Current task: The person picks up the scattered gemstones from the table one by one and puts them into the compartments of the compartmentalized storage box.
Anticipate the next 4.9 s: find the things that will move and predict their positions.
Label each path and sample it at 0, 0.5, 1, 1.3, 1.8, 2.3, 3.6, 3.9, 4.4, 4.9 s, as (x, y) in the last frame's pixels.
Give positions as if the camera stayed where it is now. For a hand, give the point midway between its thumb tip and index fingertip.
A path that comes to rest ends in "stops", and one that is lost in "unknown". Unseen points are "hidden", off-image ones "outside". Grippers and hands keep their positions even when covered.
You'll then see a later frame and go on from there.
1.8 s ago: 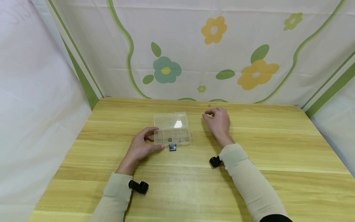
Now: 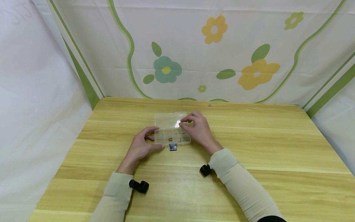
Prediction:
small pale gemstone: (180, 123) (172, 129) (169, 131) (169, 131) stops
right hand: (180, 124) (172, 131) (169, 133) (169, 133) (169, 133) (175, 129) (190, 121) (194, 120) (198, 117) (202, 114)

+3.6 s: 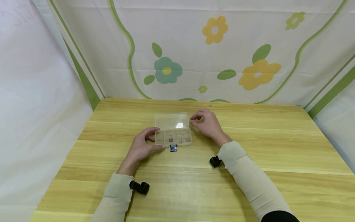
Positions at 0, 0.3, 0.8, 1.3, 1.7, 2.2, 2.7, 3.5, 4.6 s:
right hand: (190, 122) (194, 120) (199, 117) (203, 115) (205, 114) (208, 112) (210, 110) (211, 106) (208, 109)

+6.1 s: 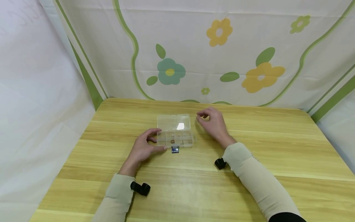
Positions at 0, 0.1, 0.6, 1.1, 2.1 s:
small pinkish gemstone: (196, 116) (195, 117) (189, 120) (183, 124) (171, 132)
right hand: (198, 116) (196, 117) (190, 120) (183, 125) (171, 133)

